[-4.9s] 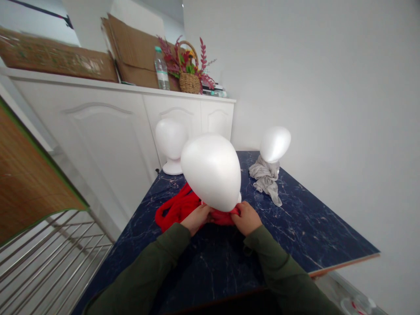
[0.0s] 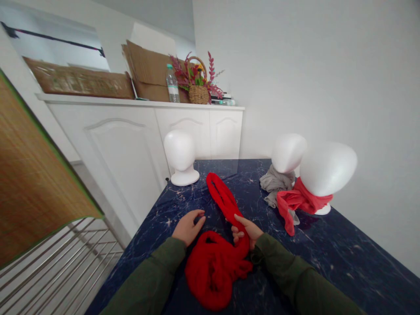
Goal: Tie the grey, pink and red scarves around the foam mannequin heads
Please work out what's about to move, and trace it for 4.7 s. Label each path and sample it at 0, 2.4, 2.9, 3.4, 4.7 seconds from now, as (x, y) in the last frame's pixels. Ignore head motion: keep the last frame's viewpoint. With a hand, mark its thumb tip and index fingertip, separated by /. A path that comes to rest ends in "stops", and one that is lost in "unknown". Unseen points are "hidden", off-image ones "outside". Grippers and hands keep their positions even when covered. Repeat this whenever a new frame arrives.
red scarf: (224, 249) hidden hidden (241, 305) (258, 159)
white foam mannequin head: (181, 157) (221, 166) (222, 181) stops
left hand: (204, 218)/(205, 213) (225, 189)/(212, 176) (231, 205)/(208, 192) (228, 267)/(228, 252) (110, 154)/(103, 147)

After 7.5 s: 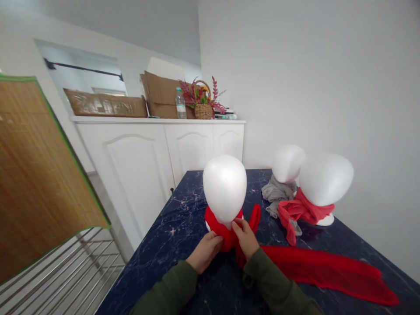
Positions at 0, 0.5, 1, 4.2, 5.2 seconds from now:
red scarf: (276, 259) (279, 261) (236, 230) (358, 276) (358, 276)
left hand: (226, 237)/(230, 236) (231, 235)/(230, 232) (205, 221)/(209, 219) (220, 233)/(219, 227) (227, 244)/(228, 244)
right hand: (234, 223)/(233, 220) (229, 232)/(229, 233) (252, 214)/(251, 221) (352, 271)/(358, 265) (226, 243)/(227, 244)

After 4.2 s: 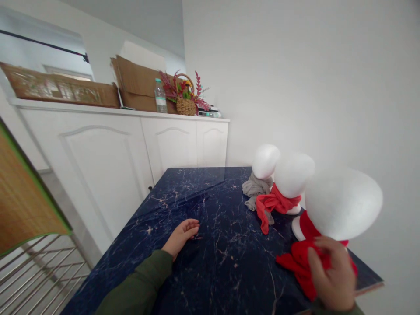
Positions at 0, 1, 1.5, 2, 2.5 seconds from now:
left hand: (199, 229)/(198, 224) (205, 239)/(206, 239) (204, 241)/(206, 240) (201, 237)/(202, 232) (202, 236)/(203, 233)
right hand: (307, 249)/(311, 244) (204, 238)/(205, 240) stops

